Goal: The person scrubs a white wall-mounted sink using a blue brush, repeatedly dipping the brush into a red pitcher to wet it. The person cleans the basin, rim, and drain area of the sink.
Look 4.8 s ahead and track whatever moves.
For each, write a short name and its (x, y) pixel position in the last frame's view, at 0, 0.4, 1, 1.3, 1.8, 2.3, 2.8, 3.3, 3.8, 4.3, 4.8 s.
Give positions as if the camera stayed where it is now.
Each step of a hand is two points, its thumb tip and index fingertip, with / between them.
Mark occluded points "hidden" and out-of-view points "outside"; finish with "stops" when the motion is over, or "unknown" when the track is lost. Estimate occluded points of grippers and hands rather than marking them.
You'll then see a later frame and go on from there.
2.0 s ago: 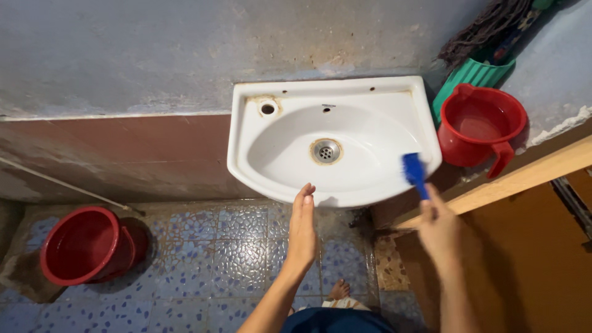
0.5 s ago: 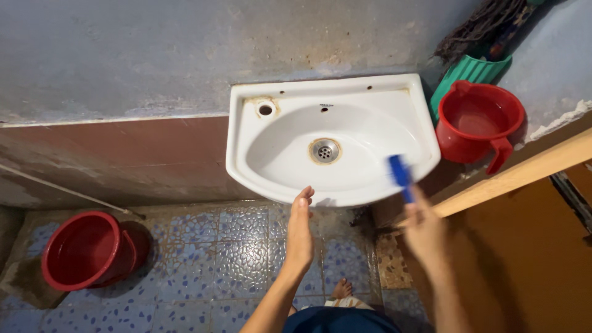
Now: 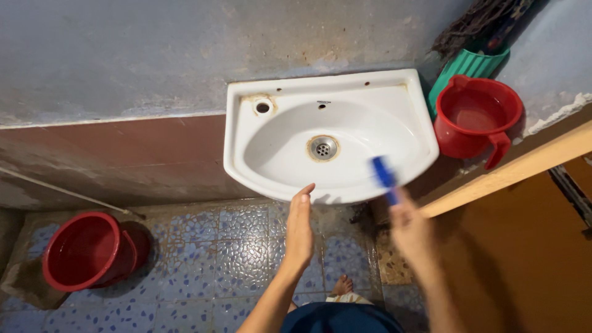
blue scrub brush: (387, 180) (418, 172) (360, 189) (435, 169) (424, 174) (395, 180) (382, 192) (369, 188) (354, 191) (379, 182) (404, 177)
left hand: (303, 197)/(313, 185) (301, 197)/(311, 185) (305, 193)/(311, 179) (304, 195)/(310, 180) (316, 197)/(318, 182) (333, 194)/(333, 180) (332, 202)/(331, 188) (322, 192)/(321, 177) (293, 192)/(295, 177) (296, 202)/(299, 185) (292, 196)/(293, 180)
right hand: (395, 212)/(401, 190) (422, 195)/(425, 176) (384, 218)/(382, 202) (434, 195)/(439, 177) (426, 202)/(431, 181) (411, 208)/(411, 183) (412, 217)/(408, 195) (389, 209)/(386, 184) (374, 214)/(373, 195) (394, 211)/(395, 193) (412, 196)/(416, 177)

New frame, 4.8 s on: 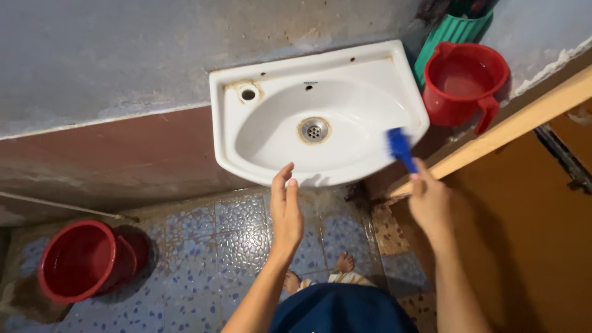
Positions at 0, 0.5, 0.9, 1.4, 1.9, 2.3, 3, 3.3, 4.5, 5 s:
blue scrub brush: (403, 153) (416, 148) (409, 145) (414, 141) (405, 143) (417, 136) (323, 160) (351, 152) (349, 152) (387, 134)
left hand: (292, 182)/(291, 165) (299, 185)/(299, 170) (302, 183)/(302, 167) (301, 177)/(301, 162) (308, 173)/(308, 159) (307, 172)/(308, 158) (286, 180)/(285, 164) (279, 177)/(280, 162) (341, 165)/(333, 149) (381, 158)/(375, 148)
right hand: (412, 171)/(415, 152) (417, 171)/(420, 152) (416, 167)/(419, 148) (415, 168)/(418, 150) (408, 172)/(408, 163) (424, 167)/(428, 152) (347, 179)/(345, 163) (362, 167)/(359, 156) (367, 147)/(364, 152) (397, 134)/(394, 140)

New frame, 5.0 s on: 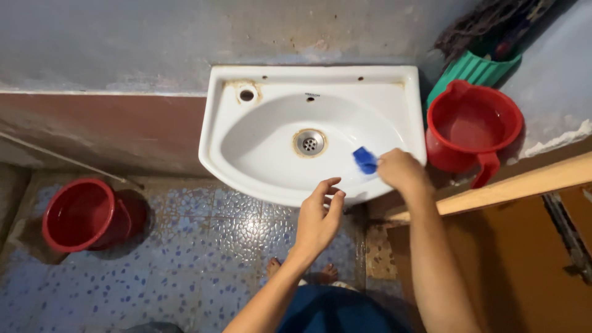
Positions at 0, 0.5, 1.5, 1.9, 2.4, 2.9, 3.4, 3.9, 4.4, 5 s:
blue scrub brush: (368, 163) (371, 158) (338, 158) (335, 157) (354, 163) (355, 160) (349, 161) (351, 159) (359, 155) (315, 175)
left hand: (341, 193)/(340, 180) (325, 181)/(327, 172) (268, 173)/(274, 163) (281, 176)/(288, 167) (278, 179)/(285, 170) (289, 178)/(295, 168) (292, 176)/(297, 165) (289, 172)/(295, 160) (289, 173)/(295, 161) (327, 181)/(328, 203)
right hand: (378, 165)/(376, 170) (384, 161)/(380, 163) (347, 164)/(344, 162) (340, 163)/(339, 165) (372, 173)/(371, 165) (362, 171)/(361, 168) (370, 174)/(374, 167) (372, 172)/(372, 167) (376, 169)/(377, 165) (323, 195)/(334, 178)

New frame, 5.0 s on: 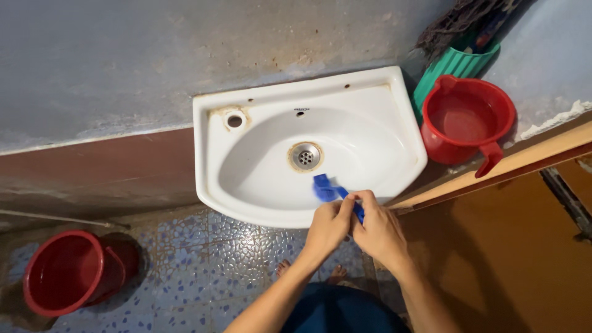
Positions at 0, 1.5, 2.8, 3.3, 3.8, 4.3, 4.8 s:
blue scrub brush: (337, 191) (282, 184) (263, 183) (258, 185) (245, 185) (244, 187) (253, 190)
left hand: (351, 196)/(355, 217) (265, 192)/(269, 188) (254, 202)/(254, 199) (246, 201)/(247, 193) (236, 210)/(237, 197) (234, 209)/(236, 195) (241, 217)/(242, 198)
right hand: (349, 211)/(356, 191) (359, 207)/(354, 187) (360, 198)/(359, 180) (357, 202)/(355, 184) (359, 198)/(364, 174) (351, 203)/(354, 181) (352, 203)/(354, 181)

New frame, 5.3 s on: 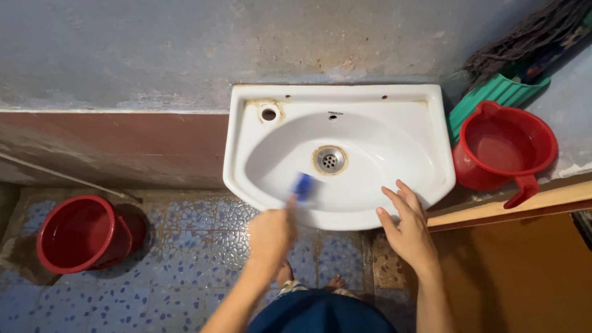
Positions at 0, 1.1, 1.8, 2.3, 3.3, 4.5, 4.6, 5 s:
blue scrub brush: (301, 190) (314, 194) (276, 174) (282, 178) (369, 193) (335, 154) (331, 156) (286, 156)
left hand: (289, 208)/(294, 193) (304, 212)/(306, 206) (273, 203)/(275, 185) (281, 207)/(284, 189) (327, 223)/(310, 189) (284, 186)/(285, 168) (280, 182)/(281, 163) (269, 177)/(271, 159)
right hand: (379, 210)/(383, 189) (373, 213)/(377, 193) (376, 214)/(379, 193) (373, 215)/(376, 195) (399, 205)/(392, 204) (355, 158)/(360, 165) (341, 159)/(348, 166) (312, 167)/(304, 163)

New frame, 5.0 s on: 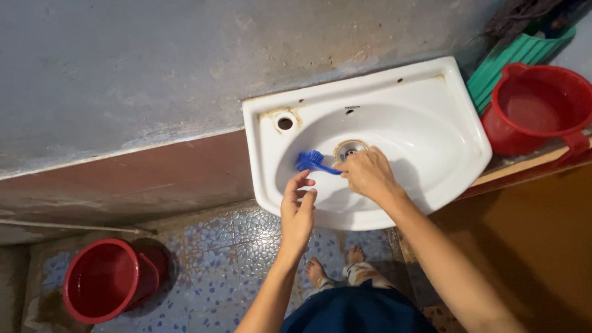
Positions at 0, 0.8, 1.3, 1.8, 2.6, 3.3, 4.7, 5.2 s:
blue scrub brush: (317, 164) (409, 118) (384, 105) (349, 116) (278, 128) (277, 149) (267, 150) (268, 166)
left hand: (312, 191)/(308, 172) (333, 174)/(330, 158) (334, 174)/(332, 157) (338, 165)/(334, 149) (272, 182)/(263, 168) (261, 187)/(253, 174) (249, 197)/(241, 185) (248, 199)/(241, 186)
right hand: (347, 171)/(337, 168) (435, 135)/(437, 125) (409, 125)/(410, 120) (374, 137)/(376, 138) (298, 148)/(295, 129) (310, 166)/(303, 148) (296, 176)/(283, 152) (298, 194)/(286, 168)

